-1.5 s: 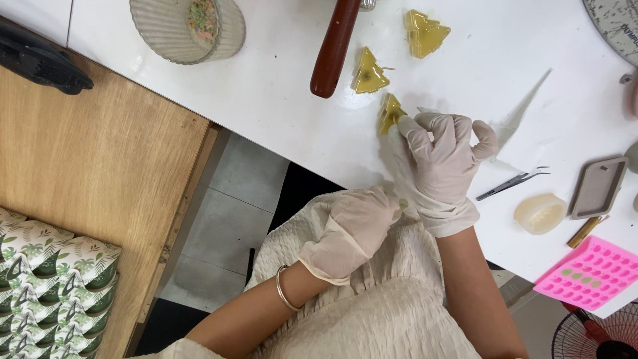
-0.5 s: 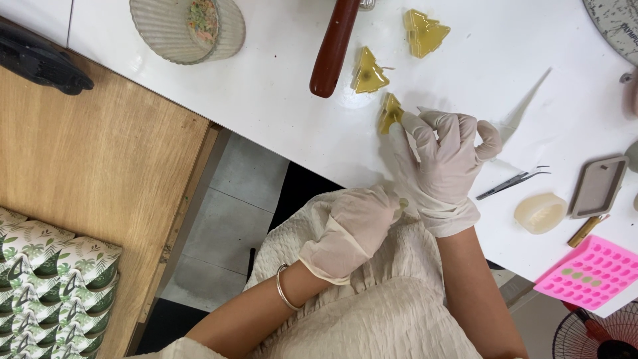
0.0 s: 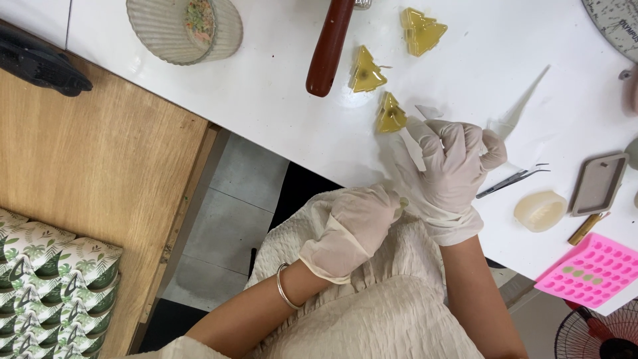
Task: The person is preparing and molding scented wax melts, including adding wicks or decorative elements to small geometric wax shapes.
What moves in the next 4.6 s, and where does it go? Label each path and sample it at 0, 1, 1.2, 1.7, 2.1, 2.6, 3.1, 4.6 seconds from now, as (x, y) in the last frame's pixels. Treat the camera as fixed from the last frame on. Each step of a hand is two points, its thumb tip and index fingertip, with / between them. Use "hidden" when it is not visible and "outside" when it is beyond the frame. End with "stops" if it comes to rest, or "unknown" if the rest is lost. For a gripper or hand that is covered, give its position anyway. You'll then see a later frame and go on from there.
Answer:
left hand: (392, 207)/(378, 207) (375, 210)/(368, 208) (373, 211)/(369, 208) (374, 212)/(370, 208) (377, 211)/(368, 208) (373, 211)/(366, 207) stops
right hand: (400, 142)/(413, 127) (408, 153)/(417, 112) (406, 154)/(414, 111) (405, 158)/(415, 110) (405, 158)/(417, 111) (402, 158)/(416, 112) (401, 161)/(413, 113) (399, 164)/(417, 115)

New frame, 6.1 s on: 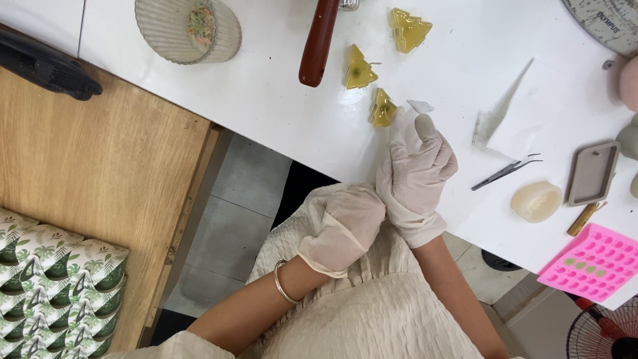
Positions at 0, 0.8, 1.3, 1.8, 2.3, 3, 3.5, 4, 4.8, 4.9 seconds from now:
yellow tree-shaped wax candle: (382, 109) (380, 112) (380, 112) (380, 112) (380, 112) (369, 114) (370, 110) stops
small pale green wax piece: hidden hidden (445, 243) (406, 241) (374, 239) (369, 228) stops
left hand: (359, 209)/(353, 205) (361, 206)/(357, 205) (428, 248)/(415, 234) (438, 255)/(432, 245) (370, 245)/(355, 238) (367, 235)/(350, 229) stops
right hand: (387, 163)/(398, 118) (404, 139)/(419, 103) (475, 171)/(521, 123) (484, 154)/(488, 115) (397, 128)/(394, 106) (399, 123)/(392, 112) (394, 121)/(386, 108) (398, 122)/(390, 110) (398, 116)/(392, 85) (400, 107)/(398, 78)

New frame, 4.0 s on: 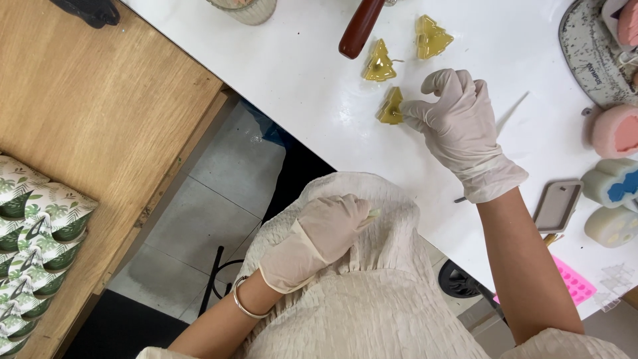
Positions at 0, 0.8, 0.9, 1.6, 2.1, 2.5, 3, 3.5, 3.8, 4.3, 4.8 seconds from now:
right hand: (412, 125)/(408, 112) (415, 118)/(419, 87) (418, 110)/(423, 83) (408, 114)/(409, 112) (403, 112)/(405, 110) (406, 109)/(411, 110) (406, 107)/(409, 107) (396, 110)/(412, 107) (418, 116)/(431, 97) (405, 105)/(408, 100) (405, 115)/(402, 105)

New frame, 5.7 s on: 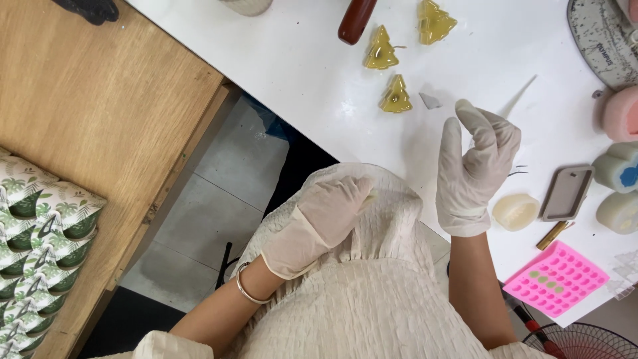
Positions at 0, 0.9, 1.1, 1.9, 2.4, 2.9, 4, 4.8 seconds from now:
yellow tree-shaped wax candle: (396, 96) (396, 96) (396, 96) (389, 105) (392, 101) (415, 96) (477, 67) (521, 25)
small pale green wax piece: (372, 194) (427, 236) (440, 246) (317, 200) (310, 179) (311, 169) (322, 149) (318, 140)
left hand: (371, 199)/(356, 197) (456, 278)/(451, 267) (439, 253)/(424, 241) (315, 214)/(305, 206) (308, 193)/(302, 182) (309, 181)/(300, 174) (319, 158)/(305, 153) (315, 147)/(301, 145)
right hand: (446, 126)/(456, 116) (523, 184)/(523, 139) (466, 163)/(486, 131) (363, 112)/(402, 88) (367, 105)/(397, 88) (383, 98)/(414, 85) (432, 68)/(464, 60) (464, 30)/(501, 26)

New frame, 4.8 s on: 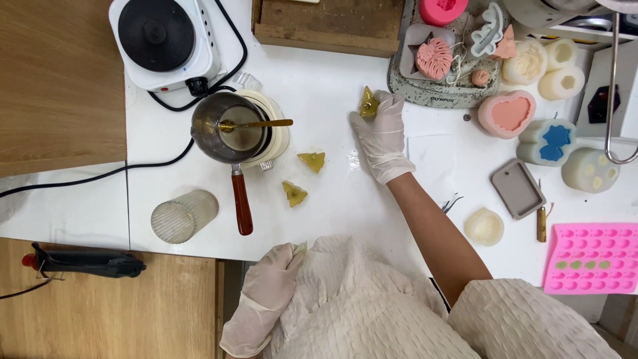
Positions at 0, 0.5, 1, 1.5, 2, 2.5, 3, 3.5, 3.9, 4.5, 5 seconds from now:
yellow tree-shaped wax candle: (369, 103) (373, 81) (376, 77) (372, 82) stops
yellow tree-shaped wax candle: (313, 161) (313, 161) (313, 161) (313, 161) (313, 161) (313, 161) (310, 155) (316, 152) (318, 150) (321, 144) (333, 129)
small pale green wax piece: (300, 248) (300, 246) (301, 246) (302, 241) (407, 247) (316, 269) (291, 284) stops
left hand: (298, 256)/(291, 258) (298, 253)/(292, 257) (300, 252)/(292, 256) (302, 250)/(298, 242) (397, 264)/(394, 251) (319, 273)/(313, 270) (291, 299)/(284, 289) (291, 292)/(287, 282) stops
right hand: (352, 115)/(375, 94) (353, 96)/(381, 76) (354, 94)/(384, 67) (366, 108)/(407, 75) (381, 167)/(397, 134) (320, 171)/(341, 124) (312, 165)/(321, 134) (315, 160)/(323, 133) (315, 159)/(325, 132) (317, 155)/(332, 130) (326, 141)/(343, 116)

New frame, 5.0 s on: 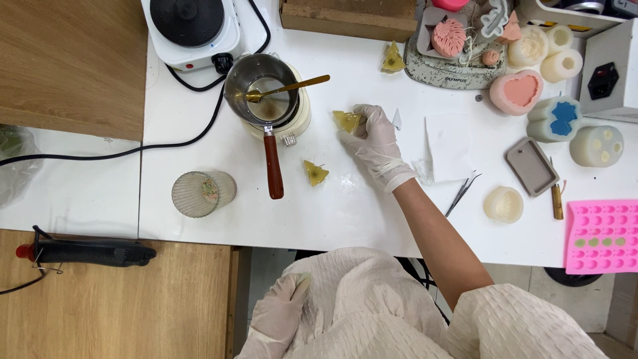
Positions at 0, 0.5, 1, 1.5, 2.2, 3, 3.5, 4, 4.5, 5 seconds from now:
yellow tree-shaped wax candle: (347, 121) (361, 97) (371, 92) (379, 86) (377, 84) (377, 84) (377, 79) (373, 72) stops
right hand: (338, 135)/(354, 112) (351, 111)/(371, 90) (358, 106)/(382, 88) (361, 97)/(387, 84) (367, 106)/(396, 91) (374, 114)/(376, 97) (372, 107)/(376, 90) (370, 125)/(376, 107) (321, 203)/(341, 170) (309, 199)/(327, 171)

